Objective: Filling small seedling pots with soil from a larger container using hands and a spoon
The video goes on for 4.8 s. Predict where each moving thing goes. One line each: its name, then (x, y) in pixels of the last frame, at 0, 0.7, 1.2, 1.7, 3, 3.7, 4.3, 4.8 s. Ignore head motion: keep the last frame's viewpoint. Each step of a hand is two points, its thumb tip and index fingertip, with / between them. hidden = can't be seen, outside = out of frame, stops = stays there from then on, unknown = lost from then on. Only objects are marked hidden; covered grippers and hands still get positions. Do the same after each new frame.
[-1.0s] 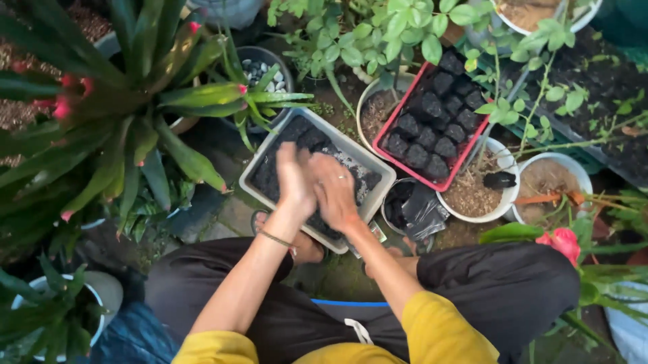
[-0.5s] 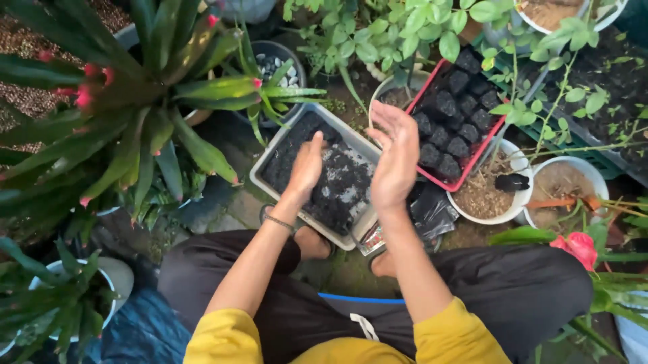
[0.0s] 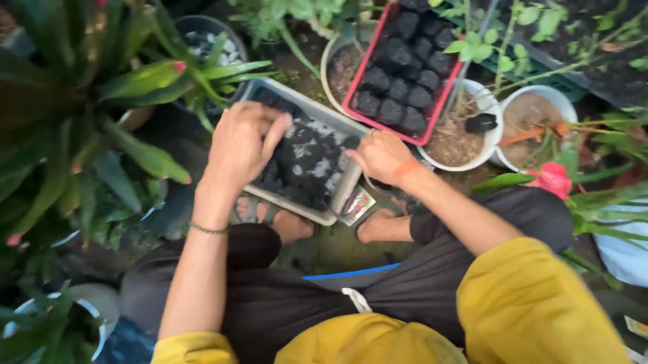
small black plastic seedling bag: hidden hidden hidden (348, 131) (326, 127) (326, 112) (334, 124) (327, 128)
left hand: (293, 122)/(277, 143) (286, 159)/(275, 132) (287, 164)/(276, 132) (322, 129)/(321, 120) (322, 140)/(315, 140) (313, 130)/(301, 126) (325, 141)/(317, 136) (314, 137)/(309, 122)
right hand: (348, 153)/(366, 157) (397, 169)/(398, 163) (389, 168)/(391, 168) (347, 133)/(349, 127) (337, 132)/(324, 110) (347, 129)/(353, 129) (342, 136)/(351, 127) (351, 130)/(349, 124)

